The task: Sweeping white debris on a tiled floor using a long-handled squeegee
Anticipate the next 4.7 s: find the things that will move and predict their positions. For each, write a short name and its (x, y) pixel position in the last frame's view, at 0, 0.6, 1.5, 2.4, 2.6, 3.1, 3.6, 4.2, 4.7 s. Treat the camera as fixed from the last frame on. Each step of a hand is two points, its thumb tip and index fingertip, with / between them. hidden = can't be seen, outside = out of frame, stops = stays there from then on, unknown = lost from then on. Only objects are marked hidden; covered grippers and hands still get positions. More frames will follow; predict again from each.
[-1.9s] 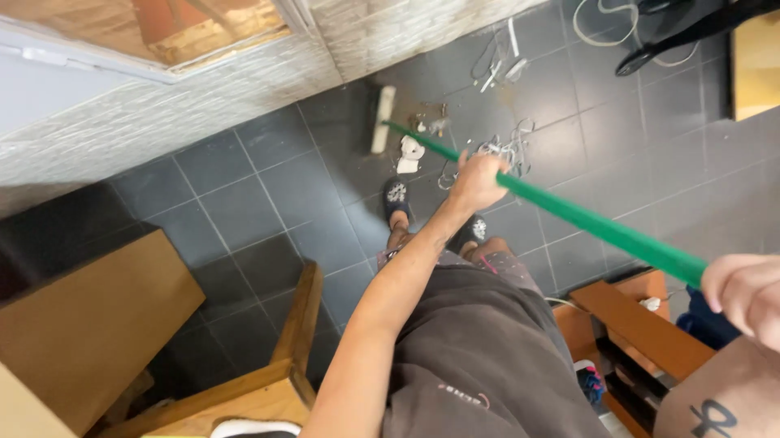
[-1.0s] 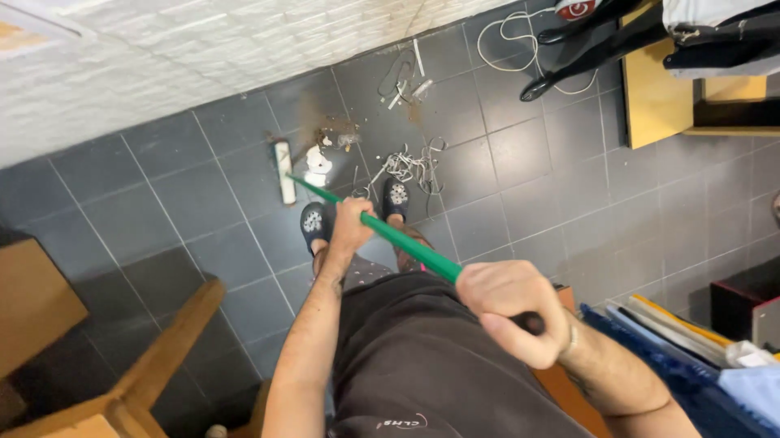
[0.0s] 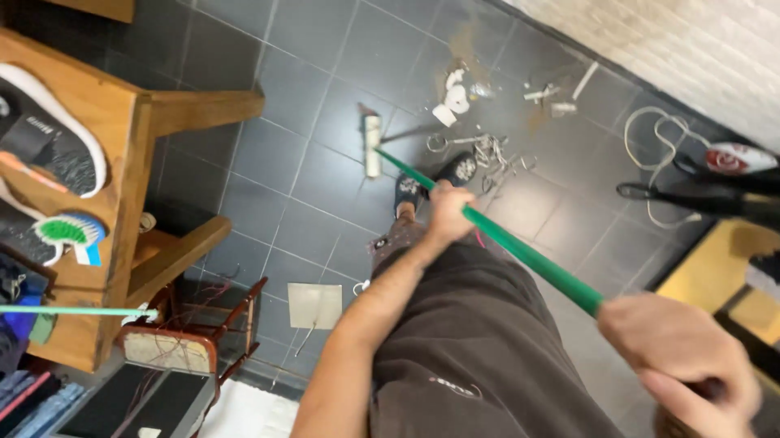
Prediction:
green-handled broom with white head: (478, 219) (429, 255) (621, 273) (531, 356) (539, 356) (506, 364) (525, 392) (592, 354) (570, 388)
tangle of white strings: (490, 153) (490, 153) (544, 244) (490, 160) stops
left hand: (476, 215)/(470, 215) (437, 238)/(433, 242) (590, 228)/(585, 232) (523, 299)/(526, 303) (529, 307)/(535, 313) (512, 304)/(513, 306) (524, 334)/(529, 344) (575, 281)/(575, 285) (548, 333)/(548, 333)
right hand: (643, 383)/(676, 387) outside/(623, 436) outside outside outside outside outside outside outside

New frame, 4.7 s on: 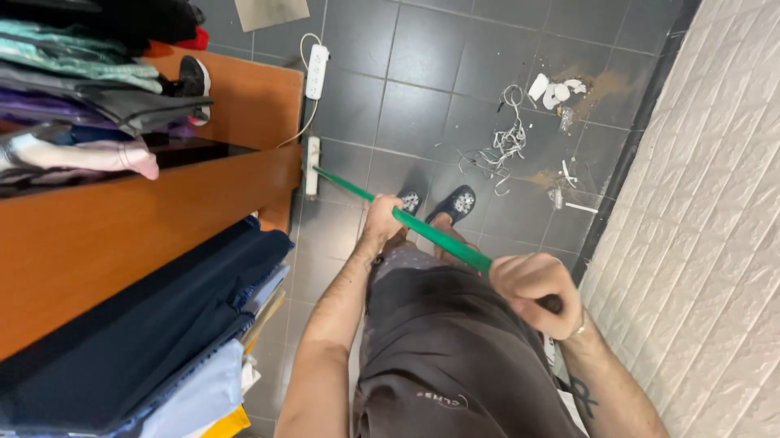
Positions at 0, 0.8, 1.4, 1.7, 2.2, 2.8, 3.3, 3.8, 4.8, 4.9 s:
green-handled broom with white head: (407, 220) (610, 248) (639, 208) (631, 130) (753, 180) (736, 99) (701, 212) (755, 43) (687, 225) (710, 215)
crumpled white paper scraps: (551, 91) (551, 91) (551, 91) (551, 91) (706, 106) (681, 135) (681, 135) (681, 135) (749, 149) (569, 132)
tangle of white strings: (507, 144) (523, 150) (549, 145) (549, 145) (575, 139) (531, 149) stops
left hand: (404, 215)/(403, 216) (589, 238)/(575, 238) (547, 188)/(549, 189) (543, 135)/(537, 127) (614, 191)/(618, 184) (609, 93)/(618, 89) (616, 195)/(622, 198) (638, 30)/(637, 33) (580, 202)/(589, 198) (598, 191)/(602, 187)
right hand: (514, 305)/(543, 315) outside outside outside/(776, 294) outside outside (770, 369)/(766, 396) outside outside outside

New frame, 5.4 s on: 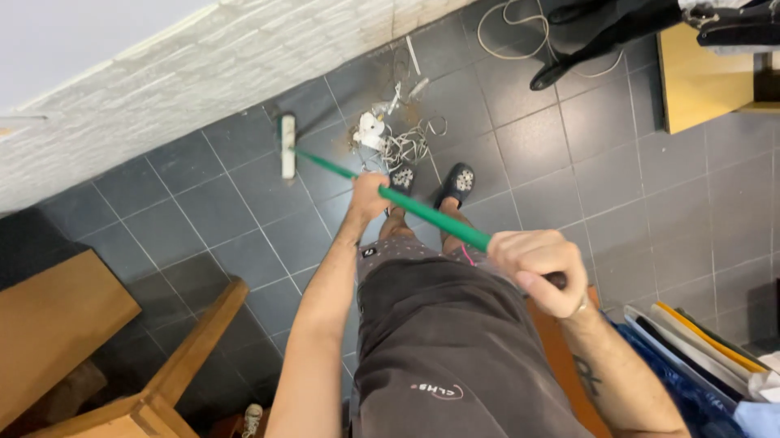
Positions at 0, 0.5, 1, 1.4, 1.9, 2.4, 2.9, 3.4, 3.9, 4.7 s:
green-handled broom with white head: (394, 197) (494, 184) (553, 222) (547, 173) (521, 204) (466, 203) (506, 201) (520, 215) (523, 240) (385, 239)
left hand: (390, 197)/(387, 198) (473, 183)/(474, 185) (527, 220)/(520, 210) (518, 172)/(516, 166) (483, 201)/(482, 196) (442, 198)/(441, 196) (477, 192)/(478, 189) (477, 208)/(478, 200) (480, 229)/(481, 229) (384, 232)/(378, 233)
right hand: (522, 277)/(537, 299) (685, 332)/(683, 356) outside (702, 354)/(693, 367) (698, 370)/(694, 383) (671, 337)/(669, 346) (682, 355)/(681, 371) (688, 416)/(670, 426) outside (493, 346)/(537, 340)

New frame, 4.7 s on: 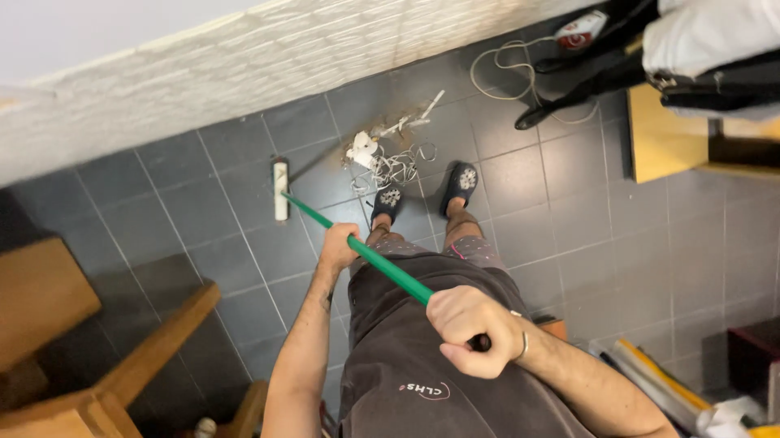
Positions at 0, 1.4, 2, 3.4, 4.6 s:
green-handled broom with white head: (361, 248) (420, 162) (447, 233) (444, 300) (548, 266)
left hand: (361, 245)/(356, 245) (425, 144)/(422, 135) (454, 192)/(452, 190) (445, 255)/(445, 265) (517, 218)/(525, 225)
right hand: (444, 343)/(483, 342) (546, 221)/(573, 234) (663, 392)/(689, 364) (554, 363)/(587, 343) (721, 282)/(748, 251)

